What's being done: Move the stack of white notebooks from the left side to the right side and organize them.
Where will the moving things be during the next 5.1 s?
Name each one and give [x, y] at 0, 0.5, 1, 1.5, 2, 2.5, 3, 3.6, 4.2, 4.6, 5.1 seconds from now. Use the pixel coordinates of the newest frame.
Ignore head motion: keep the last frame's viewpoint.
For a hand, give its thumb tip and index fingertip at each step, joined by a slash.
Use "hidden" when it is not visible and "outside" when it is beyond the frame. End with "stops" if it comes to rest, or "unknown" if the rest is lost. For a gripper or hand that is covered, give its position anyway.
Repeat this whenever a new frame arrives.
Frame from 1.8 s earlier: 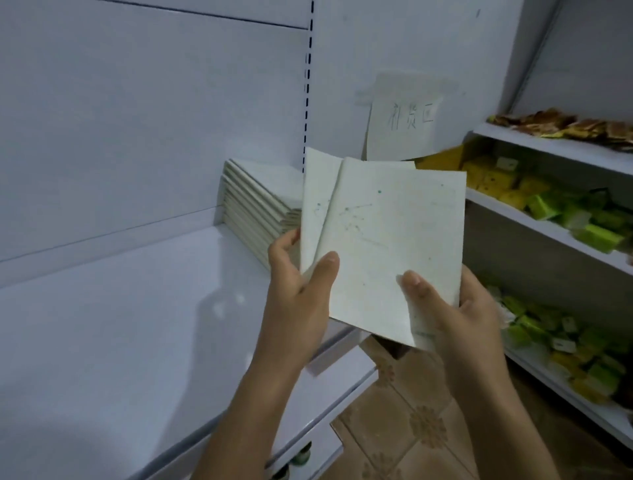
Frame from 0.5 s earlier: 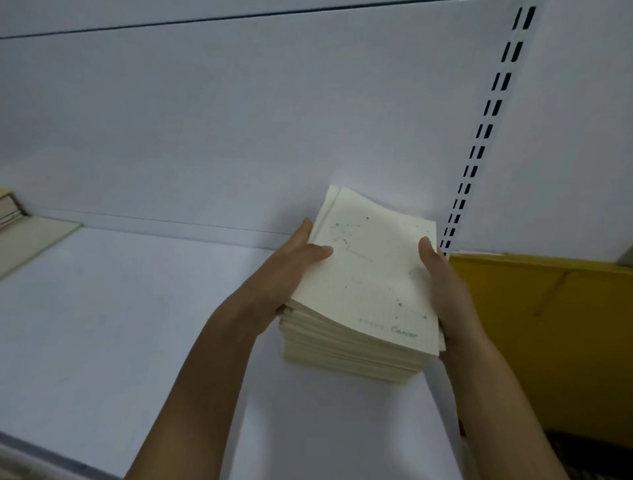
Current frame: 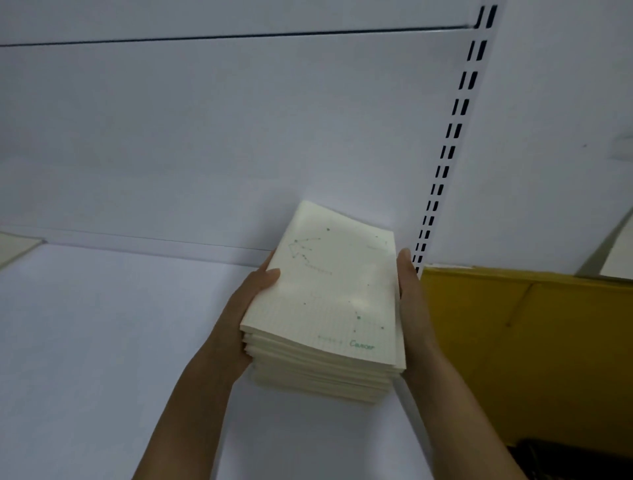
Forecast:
pair of white notebooks: [331, 282] [331, 282] [335, 259] stops
white notebook: [14, 247] [14, 247] [14, 247] [14, 247] [14, 247] [14, 247] [20, 257] outside outside outside outside
left hand: [289, 278]/[305, 266] [272, 268]/[303, 268] [273, 247]/[247, 212] outside outside outside outside outside outside outside outside
right hand: [402, 256]/[358, 261] [378, 262]/[359, 263] [401, 257]/[407, 243] outside outside outside outside outside outside outside outside

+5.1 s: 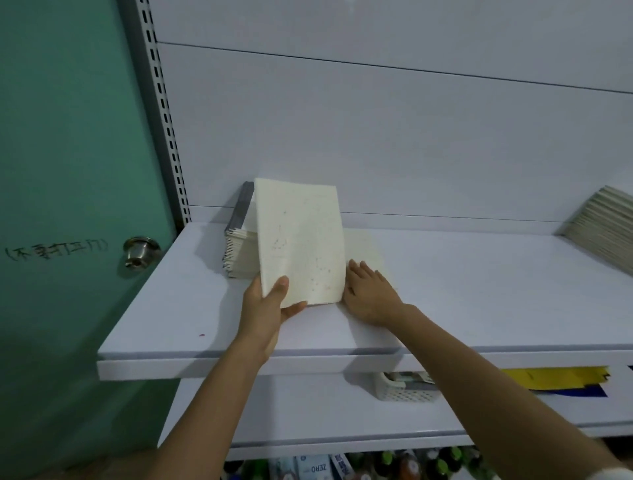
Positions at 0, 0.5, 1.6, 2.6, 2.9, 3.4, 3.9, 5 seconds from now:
white notebook: [301, 242] [319, 248] [312, 245] outside outside outside outside outside
white notebook: [362, 253] [397, 302] [340, 272] outside outside outside outside outside
left hand: [284, 275]/[281, 261] [294, 279]/[292, 262] [315, 295]/[318, 276] outside outside outside outside outside
right hand: [342, 282]/[343, 263] [386, 331]/[390, 310] [326, 309]/[322, 301] outside outside outside outside outside

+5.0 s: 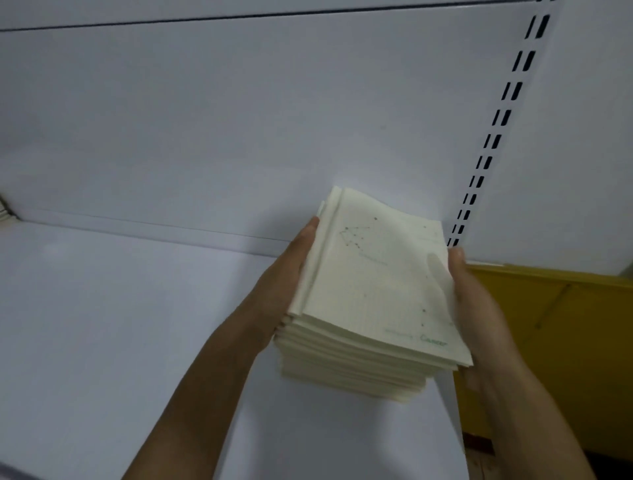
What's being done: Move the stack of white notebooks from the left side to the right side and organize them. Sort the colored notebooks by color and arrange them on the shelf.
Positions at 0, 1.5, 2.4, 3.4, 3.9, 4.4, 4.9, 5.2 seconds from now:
white notebook: [384, 275] [367, 262] stops
left hand: [312, 225]/[335, 223] [307, 344]/[274, 246] outside outside outside outside outside outside
right hand: [450, 249]/[420, 245] [424, 244]/[436, 216] outside outside outside outside outside outside

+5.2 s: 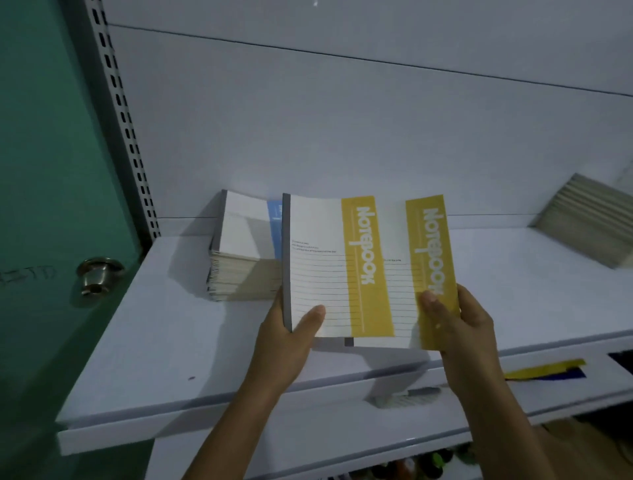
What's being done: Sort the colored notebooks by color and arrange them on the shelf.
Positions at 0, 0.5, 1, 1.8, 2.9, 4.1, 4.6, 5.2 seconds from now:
yellow-striped notebook: [336, 265] [498, 238] [534, 244] [528, 244] [509, 246] stops
yellow-striped notebook: [405, 274] [542, 247] [560, 227] hidden hidden hidden hidden hidden
blue-striped notebook: [252, 226] [252, 226] hidden hidden hidden [294, 244] [237, 230] [299, 228]
yellow-striped notebook: hidden hidden hidden hidden hidden [235, 228] [294, 233] [381, 222]
left hand: [320, 303]/[313, 282] [504, 279]/[468, 237] [521, 256]/[508, 244] [540, 269]/[498, 247] [521, 259]/[499, 232] [291, 269]/[294, 268] [227, 278]/[229, 264] [295, 278]/[295, 265]
right hand: [425, 290]/[424, 279] [525, 263]/[524, 255] [559, 255]/[552, 247] [542, 269]/[542, 244] [529, 254]/[528, 242] [309, 260]/[318, 249] [284, 229]/[304, 234] [397, 238]/[396, 233]

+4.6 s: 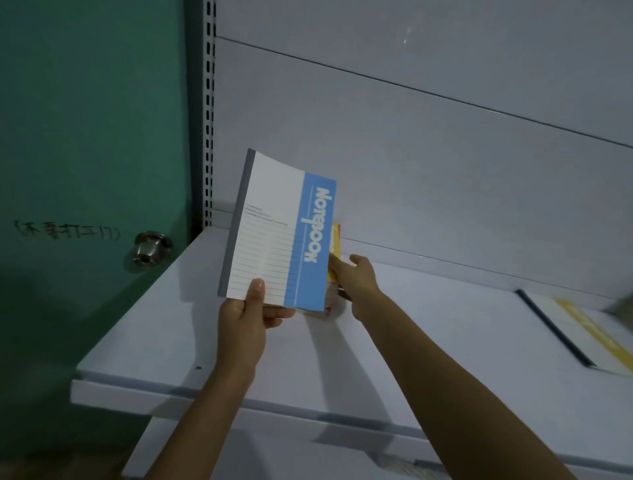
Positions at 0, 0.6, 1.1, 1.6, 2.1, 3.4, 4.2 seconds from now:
blue-striped notebook: [281, 236] [341, 249] [512, 283] [539, 303] [531, 320] [521, 318] [518, 327]
yellow-striped notebook: [334, 252] [423, 264] [598, 306] [621, 328] [577, 337] [572, 331] [546, 315]
red-striped notebook: hidden [256, 232] [256, 232] [256, 232] [256, 232] [256, 232] [274, 240]
left hand: [259, 279]/[265, 267] [323, 298]/[327, 285] [490, 319]/[499, 311] [531, 322]/[527, 313] [522, 339]/[501, 285] [549, 352]/[526, 339] [355, 264]/[322, 231]
right hand: [326, 246]/[344, 256] [442, 284]/[442, 279] [631, 331]/[632, 321] outside [627, 342]/[616, 338] [581, 343]/[578, 332] [400, 295]/[391, 300]

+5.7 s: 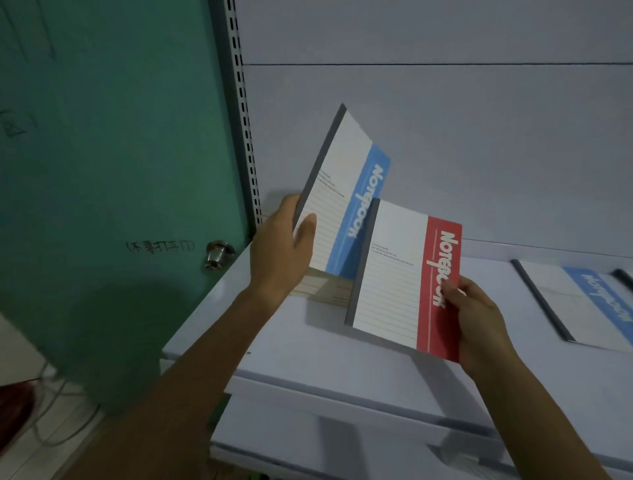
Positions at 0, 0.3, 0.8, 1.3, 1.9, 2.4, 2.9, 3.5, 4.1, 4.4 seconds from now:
red-striped notebook: [407, 277] [508, 271] outside outside [507, 295] [440, 284] [439, 279] [439, 279] hidden hidden
blue-striped notebook: [341, 196] [442, 195] [610, 269] [589, 307] stops
red-striped notebook: hidden [306, 237] [306, 237] [306, 237] [306, 237] [334, 244] [326, 242] [449, 255] [441, 282] [447, 303]
blue-striped notebook: hidden hidden hidden hidden hidden hidden [367, 248] [339, 243] [335, 225] [413, 215]
left hand: [312, 212]/[310, 198] [421, 224]/[404, 203] [594, 275]/[572, 253] [573, 305]/[551, 289] [457, 266]/[444, 252] [334, 211]/[326, 202] [310, 241]/[297, 225] [328, 223]/[309, 213] [314, 219]/[304, 195] [380, 209]/[385, 184]
right hand: [446, 277]/[434, 278] [546, 272]/[531, 270] outside outside [535, 276]/[524, 275] [466, 271]/[469, 273] [405, 250]/[414, 243] [484, 252]/[487, 245] [436, 284]/[452, 284] [466, 247]/[451, 244]

